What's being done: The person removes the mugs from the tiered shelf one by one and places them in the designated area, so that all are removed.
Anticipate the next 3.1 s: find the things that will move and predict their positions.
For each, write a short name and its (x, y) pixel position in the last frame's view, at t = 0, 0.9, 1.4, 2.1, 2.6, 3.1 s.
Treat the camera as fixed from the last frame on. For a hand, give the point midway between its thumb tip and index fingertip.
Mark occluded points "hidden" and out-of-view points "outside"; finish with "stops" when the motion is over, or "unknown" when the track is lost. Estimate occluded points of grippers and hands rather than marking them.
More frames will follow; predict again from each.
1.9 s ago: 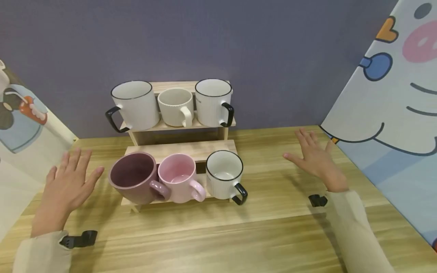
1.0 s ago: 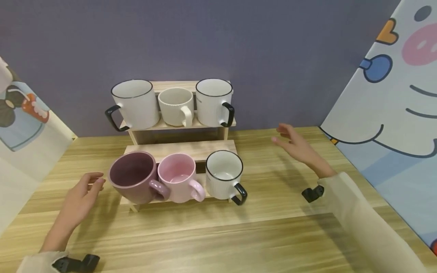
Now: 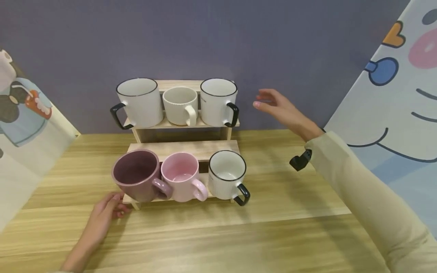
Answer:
white mug with black rim and handle: (218, 102) (218, 102) (217, 102) (219, 103) (230, 104) (244, 105)
left hand: (120, 195) (126, 203) stops
right hand: (259, 95) (225, 88) (224, 88) (222, 90) (233, 92) (248, 92)

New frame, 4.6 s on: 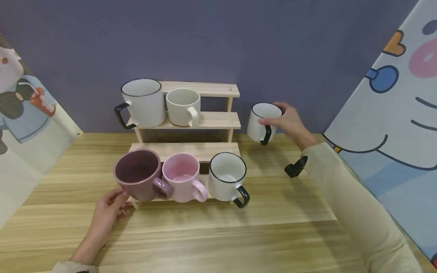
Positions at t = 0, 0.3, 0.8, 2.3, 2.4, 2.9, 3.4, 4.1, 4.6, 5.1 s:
white mug with black rim and handle: (264, 123) (263, 126) (261, 131) (257, 141) stops
right hand: (270, 111) (270, 115) (268, 121) (263, 132) (264, 132) (263, 133) (264, 134) (264, 130) (265, 124) (260, 116)

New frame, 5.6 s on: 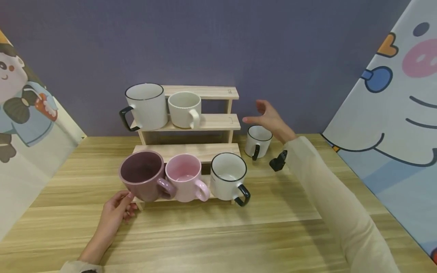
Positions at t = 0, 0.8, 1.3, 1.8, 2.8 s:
right hand: (253, 109) (239, 102) (232, 97) (224, 93) (202, 95)

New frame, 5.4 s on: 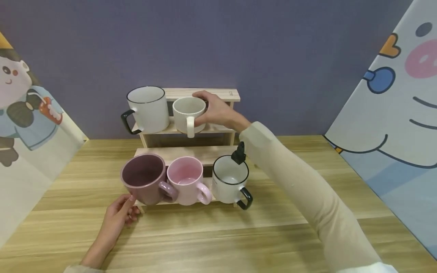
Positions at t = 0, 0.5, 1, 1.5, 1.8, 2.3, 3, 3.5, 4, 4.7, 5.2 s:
small cream mug: (189, 115) (199, 115) (212, 113) (227, 113) (236, 113) (248, 113) (264, 120) (275, 123) (284, 125) (290, 130) (291, 134)
right hand: (194, 109) (204, 108) (217, 107) (232, 106) (241, 106) (254, 106) (272, 113) (282, 116) (291, 119) (298, 125) (298, 130)

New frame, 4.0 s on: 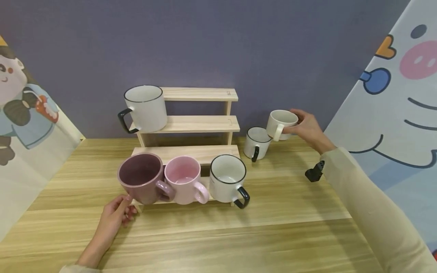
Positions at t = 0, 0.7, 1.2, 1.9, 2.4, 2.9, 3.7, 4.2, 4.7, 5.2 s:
small cream mug: (281, 125) (287, 129) (286, 133) (284, 141) (282, 143) (282, 144) stops
right hand: (289, 119) (296, 125) (296, 130) (293, 140) (292, 143) (291, 145) (291, 146) (292, 143) (290, 134) (279, 124)

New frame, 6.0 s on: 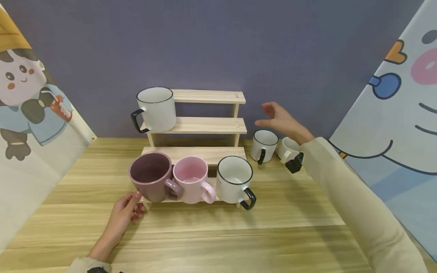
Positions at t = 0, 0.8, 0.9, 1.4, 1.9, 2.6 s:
right hand: (262, 113) (244, 105) (243, 103) (230, 96) (210, 100) (187, 100)

